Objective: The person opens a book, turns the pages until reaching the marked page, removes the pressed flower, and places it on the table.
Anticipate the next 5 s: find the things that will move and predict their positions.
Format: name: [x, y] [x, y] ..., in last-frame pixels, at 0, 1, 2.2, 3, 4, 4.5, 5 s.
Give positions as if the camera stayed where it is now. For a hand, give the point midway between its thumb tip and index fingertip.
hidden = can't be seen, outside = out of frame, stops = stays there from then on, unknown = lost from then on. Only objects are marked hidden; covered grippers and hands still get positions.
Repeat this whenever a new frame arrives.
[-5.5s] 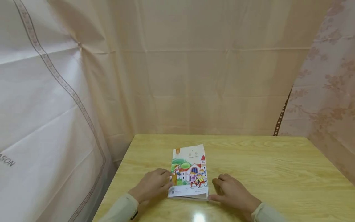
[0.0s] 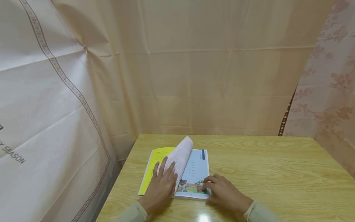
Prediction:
left hand: [176, 179] [183, 191] [178, 186] [181, 191] [179, 173] [176, 184] [176, 191]
right hand: [204, 195] [207, 187] [205, 195] [206, 192] [206, 193] stops

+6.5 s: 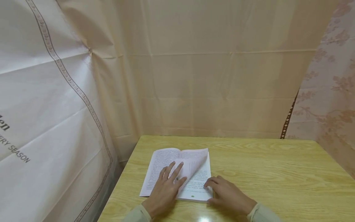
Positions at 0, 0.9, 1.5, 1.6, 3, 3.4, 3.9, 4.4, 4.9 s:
left hand: [183, 182] [179, 194] [183, 191] [182, 186] [184, 194] [183, 197] [183, 192] [180, 174] [178, 186]
right hand: [206, 194] [208, 196] [209, 186] [210, 185] [209, 195] [210, 196] [210, 189] [208, 194] [207, 185]

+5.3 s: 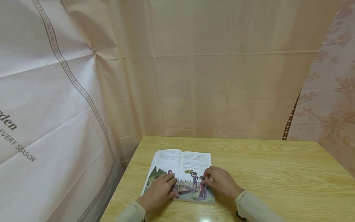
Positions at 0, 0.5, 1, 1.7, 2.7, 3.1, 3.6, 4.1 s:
pressed yellow-green flower: [189, 171] [189, 171] [189, 172] [188, 174] [189, 173] [192, 173] [197, 171] [202, 170]
right hand: [204, 180] [201, 179] [198, 179] [197, 176] [199, 175] [201, 176] [207, 174] [212, 174]

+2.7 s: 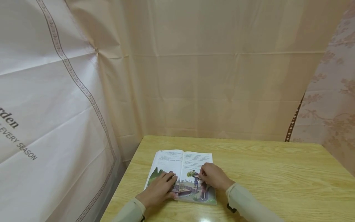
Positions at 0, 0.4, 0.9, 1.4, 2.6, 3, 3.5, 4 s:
pressed yellow-green flower: [191, 174] [193, 174] [198, 172] [204, 171] [219, 173] [224, 174] [228, 178] [232, 181]
right hand: [201, 176] [203, 177] [209, 175] [214, 175] [229, 177] [234, 180] [238, 183] [242, 186]

